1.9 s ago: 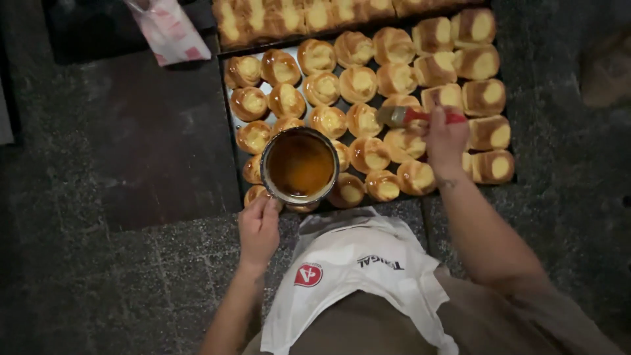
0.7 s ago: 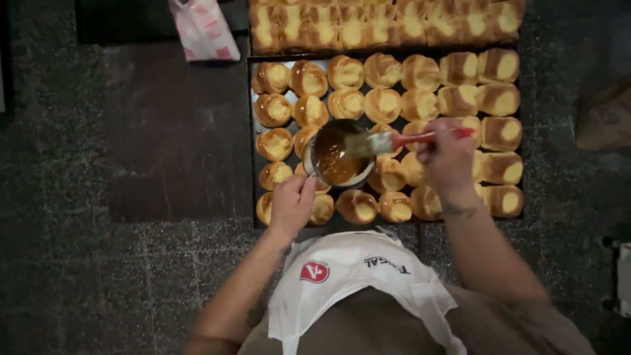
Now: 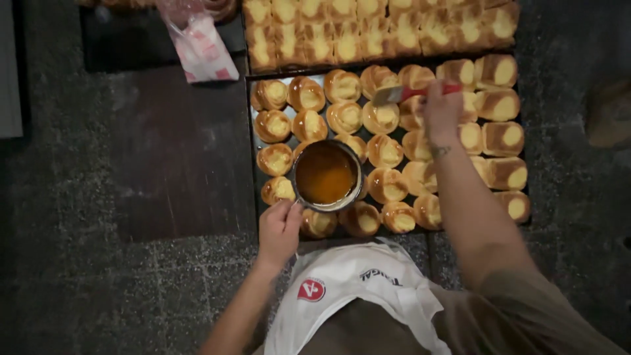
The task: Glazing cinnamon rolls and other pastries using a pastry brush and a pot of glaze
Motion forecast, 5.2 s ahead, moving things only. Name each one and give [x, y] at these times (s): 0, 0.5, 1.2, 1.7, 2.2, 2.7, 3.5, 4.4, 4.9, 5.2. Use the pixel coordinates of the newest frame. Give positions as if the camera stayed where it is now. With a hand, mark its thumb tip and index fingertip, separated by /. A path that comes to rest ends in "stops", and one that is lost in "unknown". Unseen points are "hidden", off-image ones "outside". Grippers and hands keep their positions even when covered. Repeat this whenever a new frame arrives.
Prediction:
small metal pot of glaze: [326, 176] [318, 179] [320, 172] [326, 167] [358, 167] [368, 168] [348, 180] [343, 190] [356, 193] [367, 192]
red-handled pastry brush: [412, 93] [399, 73] [418, 92] [432, 106] [416, 173] [460, 146] [447, 117] [476, 169] [444, 208] [387, 217]
left hand: [296, 203]/[294, 220] [288, 208]/[285, 226] [288, 200]/[289, 219] [293, 195]/[293, 214] [328, 190]/[321, 203] [339, 191]/[332, 204] [314, 204]/[311, 218] [310, 213]/[306, 224] [320, 211]/[314, 222] [333, 210]/[328, 220]
right hand: [424, 83]/[421, 90] [422, 62]/[415, 66] [438, 96]/[449, 98] [431, 128]/[431, 120] [437, 179]/[439, 169] [492, 142]/[492, 145] [464, 120]/[463, 122] [495, 170]/[500, 172] [471, 218]/[470, 215] [385, 222]/[382, 213]

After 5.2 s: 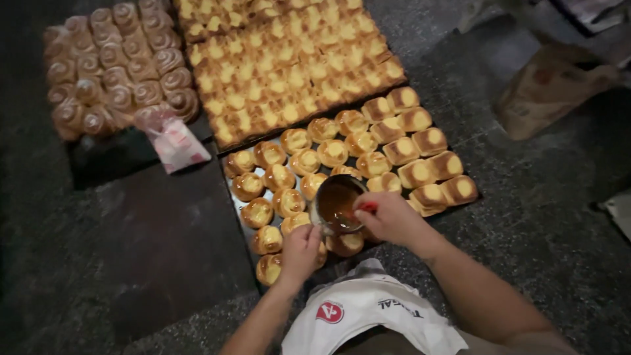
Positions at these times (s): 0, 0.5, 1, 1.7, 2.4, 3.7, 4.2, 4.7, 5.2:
small metal pot of glaze: [339, 203] [335, 212] [326, 219] [319, 217] [316, 221] [360, 208] [364, 200] [371, 189] [385, 173]
red-handled pastry brush: [358, 209] [415, 184] [412, 190] [419, 233] [403, 243] [481, 188] [442, 160] [474, 156] [417, 165]
left hand: [317, 227]/[316, 239] [312, 233]/[310, 246] [301, 243]/[301, 255] [290, 241]/[287, 257] [287, 244]/[285, 259] [332, 228]/[331, 240] [337, 219]/[335, 234] [347, 209]/[344, 222] [366, 194]/[359, 207]
right hand: [358, 213]/[353, 208] [439, 177]/[440, 182] [420, 179]/[422, 186] [413, 254]/[413, 244] [393, 263]/[396, 253] [497, 182]/[497, 185] [463, 148]/[461, 152] [499, 148]/[495, 152] [435, 148]/[431, 148]

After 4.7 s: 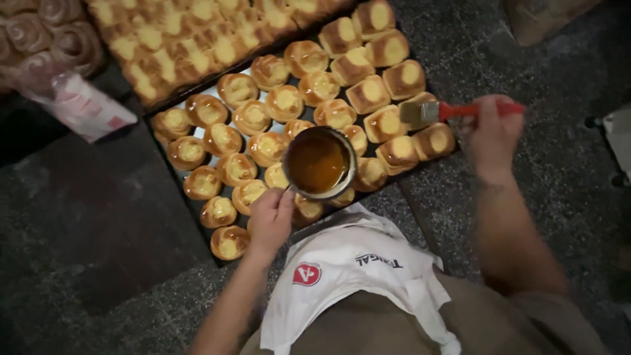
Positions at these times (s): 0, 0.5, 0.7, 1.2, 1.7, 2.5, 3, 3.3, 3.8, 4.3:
small metal pot of glaze: [319, 163] [338, 141] [338, 141] [321, 152] [303, 152] [289, 153] [302, 146] [295, 148] [292, 154] [302, 141]
red-handled pastry brush: [452, 110] [374, 135] [420, 75] [405, 108] [391, 128] [347, 137] [359, 37] [365, 25] [391, 19] [389, 123]
left hand: [290, 191]/[289, 205] [314, 169]/[308, 183] [315, 169]/[308, 185] [294, 182]/[294, 196] [278, 184]/[280, 197] [260, 180]/[259, 193] [275, 176]/[274, 187] [269, 177]/[269, 192] [263, 184]/[259, 204] [278, 171]/[275, 185]
right hand: [483, 101]/[478, 106] [397, 112]/[393, 110] [452, 66]/[444, 65] [406, 110]/[408, 108] [392, 138]/[395, 135] [383, 128]/[378, 128] [374, 41]/[373, 38] [387, 33]/[386, 29] [407, 22]/[402, 21] [407, 116]/[406, 114]

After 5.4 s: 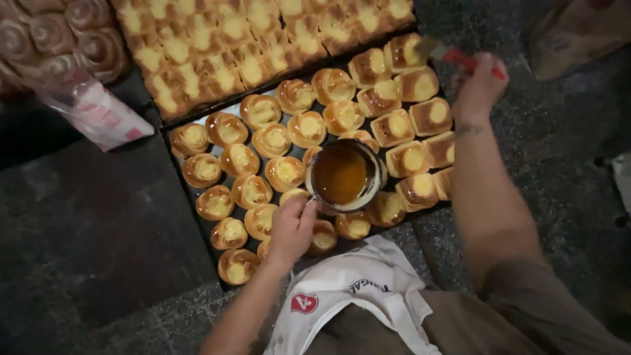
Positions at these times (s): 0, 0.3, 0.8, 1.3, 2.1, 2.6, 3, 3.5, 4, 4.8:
small metal pot of glaze: [344, 175] [337, 176] [335, 186] [345, 201] [362, 198] [362, 201] [359, 204] [357, 212] [351, 215] [346, 231]
red-handled pastry brush: [456, 57] [466, 94] [459, 117] [470, 168] [420, 203] [477, 132] [498, 177] [477, 168] [478, 198] [404, 253]
left hand: [313, 202]/[306, 218] [306, 205]/[303, 217] [301, 216]/[298, 227] [309, 224]/[305, 235] [330, 219]/[321, 229] [328, 223]/[319, 234] [322, 226]/[316, 236] [319, 232]/[314, 243] [311, 236]/[305, 247] [309, 251]/[302, 261]
right hand: [482, 56]/[475, 61] [486, 94]/[481, 97] [477, 114]/[471, 116] [493, 170]/[486, 169] [455, 188]/[445, 195] [503, 136]/[496, 138] [521, 179]/[513, 181] [490, 181]/[488, 176] [474, 211]/[478, 204] [403, 270]/[404, 263]

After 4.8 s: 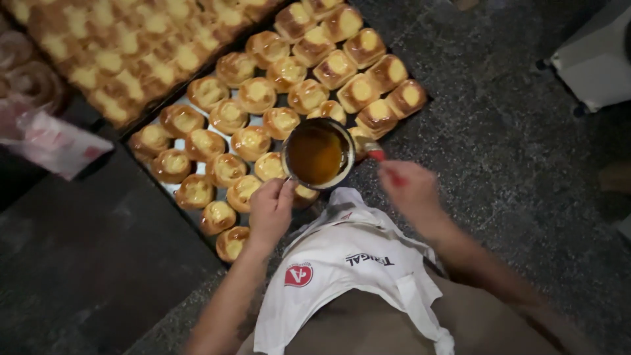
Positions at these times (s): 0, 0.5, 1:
small metal pot of glaze: [318, 153] [322, 145] [325, 142]
red-handled pastry brush: [379, 158] [346, 141] [400, 83]
left hand: [291, 181]/[288, 195] [300, 174]/[295, 186] [302, 170]/[297, 184]
right hand: [383, 173]/[382, 167] [352, 134]/[352, 133] [426, 70]/[423, 74]

